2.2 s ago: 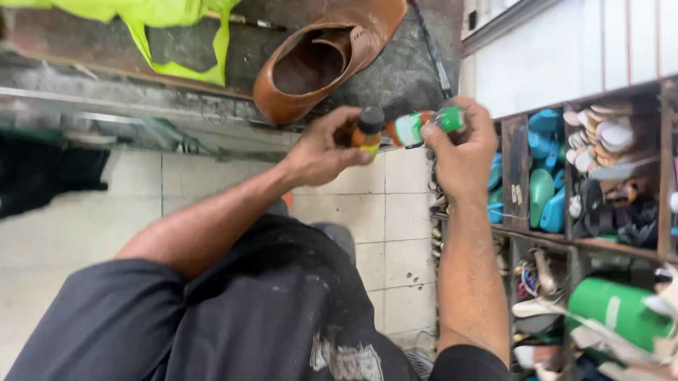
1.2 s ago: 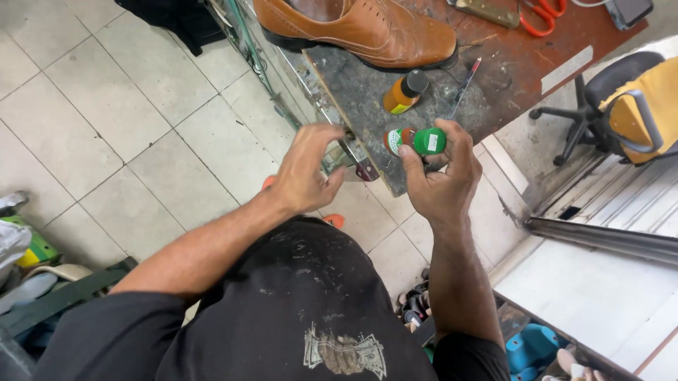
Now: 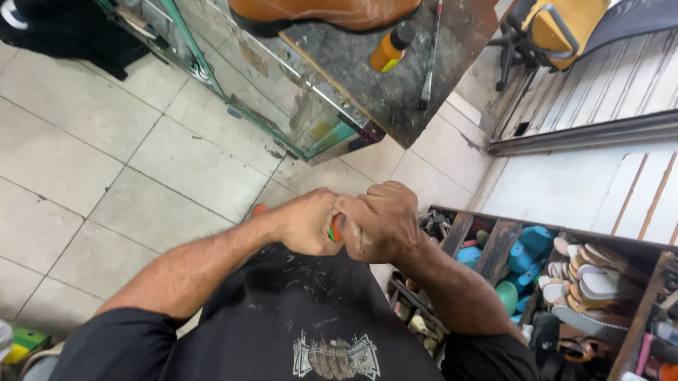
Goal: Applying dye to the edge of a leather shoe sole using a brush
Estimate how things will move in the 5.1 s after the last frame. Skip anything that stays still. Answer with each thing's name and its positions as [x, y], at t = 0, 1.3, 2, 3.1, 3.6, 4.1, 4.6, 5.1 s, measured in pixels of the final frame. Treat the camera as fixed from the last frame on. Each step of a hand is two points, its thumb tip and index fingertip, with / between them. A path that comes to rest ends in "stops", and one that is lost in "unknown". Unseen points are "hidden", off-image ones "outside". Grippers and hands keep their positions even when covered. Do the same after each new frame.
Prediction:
orange dye bottle with yellow label: [389, 52] [389, 52] outside stops
brown dye bottle with green and white label: [336, 228] [345, 173] [317, 184] [359, 195] [371, 236] [369, 207] [372, 173] [360, 174]
green bottle cap: hidden [370, 166] [325, 168] hidden hidden [391, 199] [401, 169] [385, 171]
black bottle cap: [404, 35] [404, 35] outside stops
left hand: [339, 246]/[340, 231] [350, 188]/[343, 175] [343, 187]/[331, 174] [362, 189]/[356, 185] [381, 254]/[388, 252] [371, 237]/[376, 222] [372, 194]/[379, 175] [359, 192]/[364, 182]
right hand: [349, 212]/[334, 202] [419, 85]/[436, 93] outside [368, 180]/[369, 168] [390, 218]/[363, 214] [386, 209]/[373, 190] [395, 195]/[392, 142] [379, 183]/[376, 165]

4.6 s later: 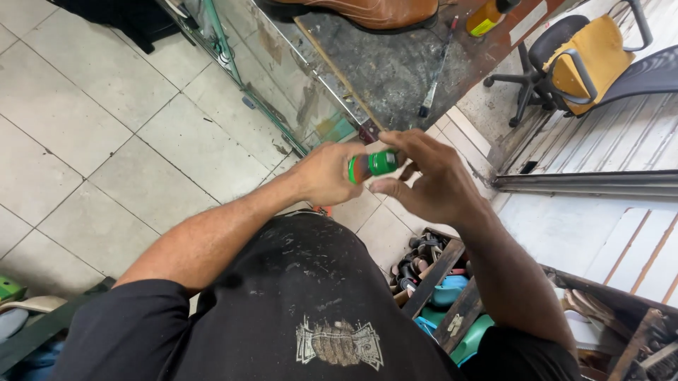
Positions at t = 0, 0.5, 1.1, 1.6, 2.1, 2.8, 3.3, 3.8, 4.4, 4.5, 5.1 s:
brown dye bottle with green and white label: [359, 168] [346, 166] [409, 114] [414, 70] [410, 65] [409, 65] [411, 66] [407, 72] [407, 72] [406, 70] [384, 39]
green bottle cap: [382, 162] [366, 160] [486, 98] [456, 73] [460, 72] [460, 72] [458, 54] [434, 52] [420, 55] [419, 54] [394, 19]
left hand: [355, 188]/[366, 171] [342, 184]/[349, 176] [410, 137]/[420, 109] [426, 98]/[419, 54] [425, 91]/[410, 44] [422, 87]/[407, 47] [420, 88]/[412, 48] [417, 88]/[409, 51] [415, 89]/[408, 51] [412, 91]/[405, 50] [391, 62]/[373, 10]
right hand: [373, 188]/[377, 134] [357, 171]/[357, 152] [474, 114]/[493, 91] [445, 81]/[462, 75] [451, 88]/[470, 66] [462, 89]/[486, 53] [451, 65]/[463, 40] [436, 57]/[426, 55] [436, 61]/[439, 32] [470, 25]/outside [492, 27]/outside

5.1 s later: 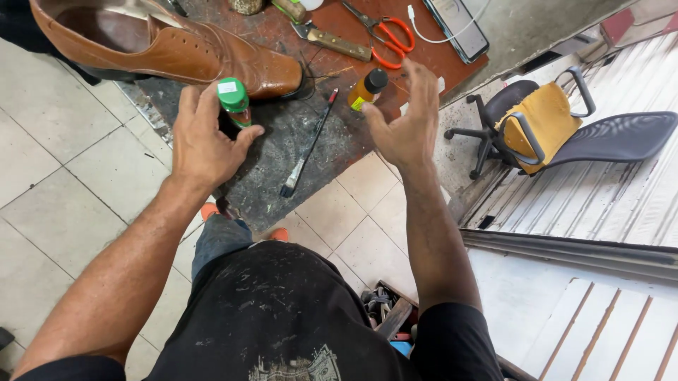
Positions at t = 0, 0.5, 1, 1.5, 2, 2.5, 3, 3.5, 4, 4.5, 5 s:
orange dye bottle with yellow label: [364, 92] [367, 89] [369, 94] [317, 151] [331, 192] [305, 236] [294, 237] [314, 213] [313, 246] [313, 273] [351, 199]
black bottle cap: [376, 79] [377, 79] [380, 87] [332, 151] [332, 202] [308, 250] [295, 252] [315, 221] hidden hidden hidden
thin paintbrush with red tip: [309, 144] [309, 144] [309, 144] [309, 144] [309, 144] [310, 143] [335, 127] [369, 95] stops
left hand: [259, 131]/[222, 79] [232, 167]/[178, 120] [192, 197]/[142, 171] [313, 223]/[291, 164] [351, 191]/[321, 169] [327, 223]/[289, 221] [316, 223]/[275, 219] [334, 211]/[305, 196] [318, 224]/[321, 212] [368, 275]/[371, 268] [387, 227]/[380, 220]
right hand: [367, 104]/[406, 58] [361, 100]/[385, 66] [354, 102]/[381, 74] [302, 174]/[319, 131] [366, 135]/[360, 119] [325, 137]/[321, 140] [353, 129]/[344, 120] [366, 173]/[353, 146] [331, 221]/[341, 206] [360, 259]/[351, 248] [370, 227]/[358, 212]

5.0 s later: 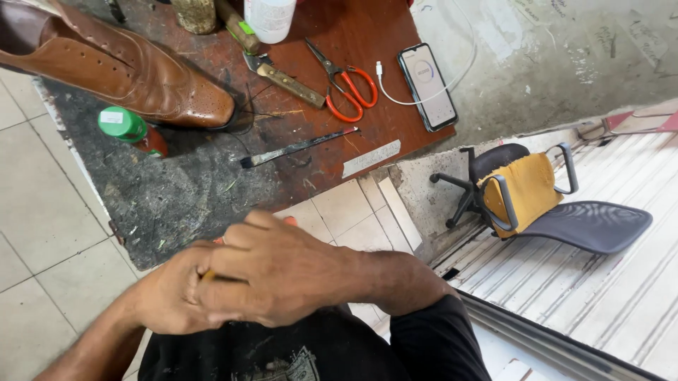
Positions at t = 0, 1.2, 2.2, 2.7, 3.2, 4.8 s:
orange dye bottle with yellow label: [207, 275] [176, 241] [161, 220] [171, 195] stops
black bottle cap: hidden [197, 227] [232, 208] [235, 197] stops
left hand: [244, 313]/[248, 299] [207, 251]/[195, 227] [191, 235]/[171, 195] [202, 212]/[173, 174] [153, 218]/[135, 173] [29, 120]/[54, 93]
right hand: [205, 319]/[202, 295] [157, 272]/[157, 224] [217, 226]/[233, 209] [214, 211]/[227, 202] [236, 223]/[245, 194] [226, 206]/[227, 196]

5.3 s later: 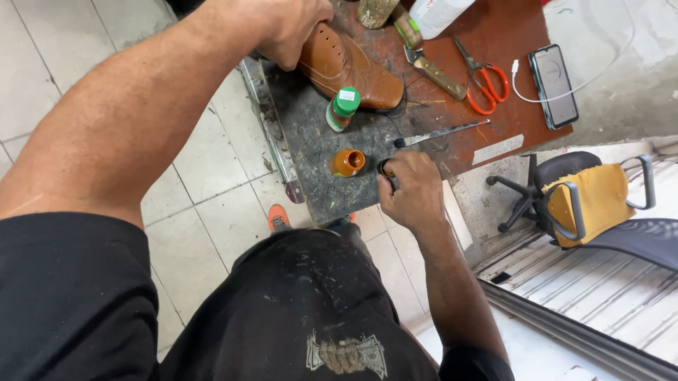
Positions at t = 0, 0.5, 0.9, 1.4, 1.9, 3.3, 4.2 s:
brown leather shoe: [339, 61] [263, 142] [197, 213] [253, 313] [186, 368] [200, 352] [177, 295]
right hand: [383, 174]/[387, 169] [438, 186]/[461, 159] [378, 303]/[386, 237] [265, 283]/[286, 219] outside/[168, 342] [194, 380]/[188, 324] [365, 250]/[380, 238]

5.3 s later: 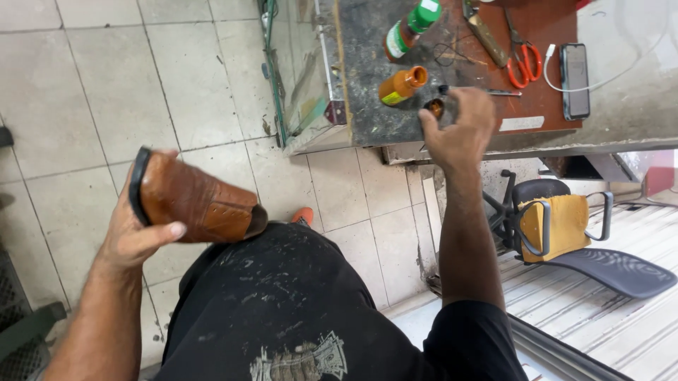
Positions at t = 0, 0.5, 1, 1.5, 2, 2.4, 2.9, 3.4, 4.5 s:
brown leather shoe: [196, 201] [219, 166] [203, 165] [163, 145] [61, 81] outside outside hidden outside
left hand: [178, 231]/[178, 160] [216, 189]/[211, 107] [204, 193]/[220, 103] [162, 164]/[181, 87] [54, 89]/[54, 13] outside outside unknown
right hand: [425, 112]/[445, 102] [297, 215]/[304, 136] [192, 199]/[199, 124] [137, 176]/[132, 109] outside outside outside outside outside

